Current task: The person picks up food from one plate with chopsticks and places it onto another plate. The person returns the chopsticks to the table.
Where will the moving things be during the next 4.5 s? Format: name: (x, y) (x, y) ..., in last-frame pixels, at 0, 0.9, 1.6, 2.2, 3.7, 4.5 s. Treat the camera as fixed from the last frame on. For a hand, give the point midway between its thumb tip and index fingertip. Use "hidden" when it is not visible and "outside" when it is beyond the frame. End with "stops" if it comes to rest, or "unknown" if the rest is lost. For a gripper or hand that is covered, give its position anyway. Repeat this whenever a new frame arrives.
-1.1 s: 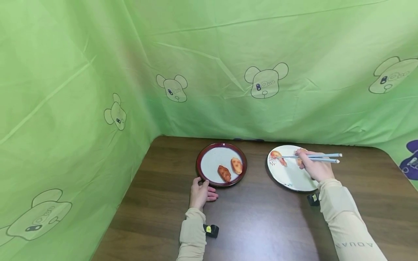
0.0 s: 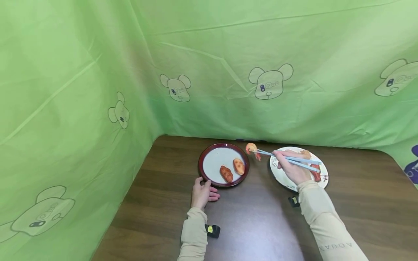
pair of light blue chopsticks: (287, 159) (244, 162) (242, 161) (246, 160) (350, 165) (348, 165)
curled orange shrimp: (252, 149) (225, 150) stops
right hand: (280, 156) (241, 159) (238, 158) (242, 156) (343, 157) (341, 157)

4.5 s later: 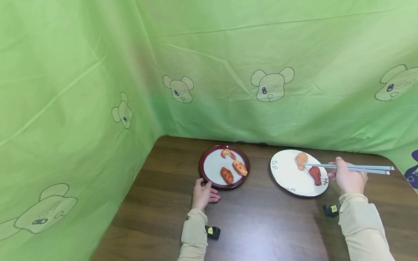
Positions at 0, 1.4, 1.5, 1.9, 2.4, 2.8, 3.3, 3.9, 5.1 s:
pair of light blue chopsticks: (349, 167) (327, 165) (330, 166) (334, 172) (334, 174) (324, 171) (300, 167) (269, 164) (241, 162)
pale breaded chicken piece: (301, 161) (293, 158) (293, 158) (295, 160) (293, 158) (283, 157) (261, 155) (235, 156) (214, 159)
right hand: (342, 160) (323, 159) (328, 160) (333, 164) (331, 167) (321, 165) (299, 162) (268, 159) (240, 158)

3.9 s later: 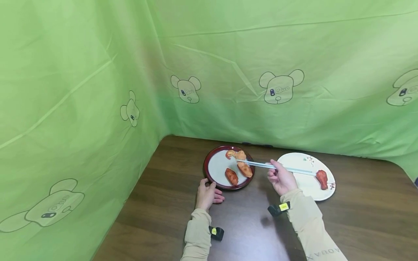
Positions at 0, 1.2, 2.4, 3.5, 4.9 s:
pair of light blue chopsticks: (275, 167) (246, 163) (246, 163) (302, 162) (381, 192)
pale breaded chicken piece: (240, 157) (219, 159) stops
right hand: (274, 162) (246, 159) (246, 158) (299, 154) (372, 182)

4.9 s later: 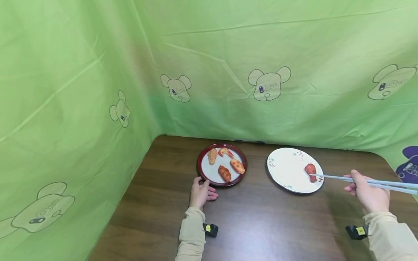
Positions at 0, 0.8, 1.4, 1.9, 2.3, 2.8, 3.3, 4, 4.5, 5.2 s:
pair of light blue chopsticks: (364, 182) (354, 181) (359, 186) (356, 187) (354, 187) (346, 184) (340, 180) (326, 174) (299, 168) (264, 165)
red chicken drumstick: (311, 172) (309, 170) (308, 168) (306, 167) (303, 167) (295, 165) (288, 160) (275, 155) (252, 152) (220, 156)
right hand: (356, 173) (344, 176) (352, 176) (351, 178) (347, 177) (339, 174) (333, 170) (320, 166) (294, 160) (260, 158)

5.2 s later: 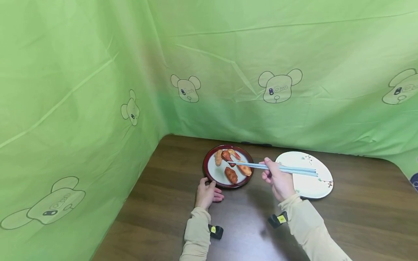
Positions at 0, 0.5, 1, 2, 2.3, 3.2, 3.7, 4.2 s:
pair of light blue chopsticks: (272, 167) (260, 173) (252, 174) (248, 176) (250, 175) (284, 224) (273, 228) (268, 228)
red chicken drumstick: (227, 157) (221, 167) (217, 170) stops
right hand: (268, 161) (255, 169) (249, 171) (244, 173) (247, 172) (273, 218) (273, 227) (272, 224)

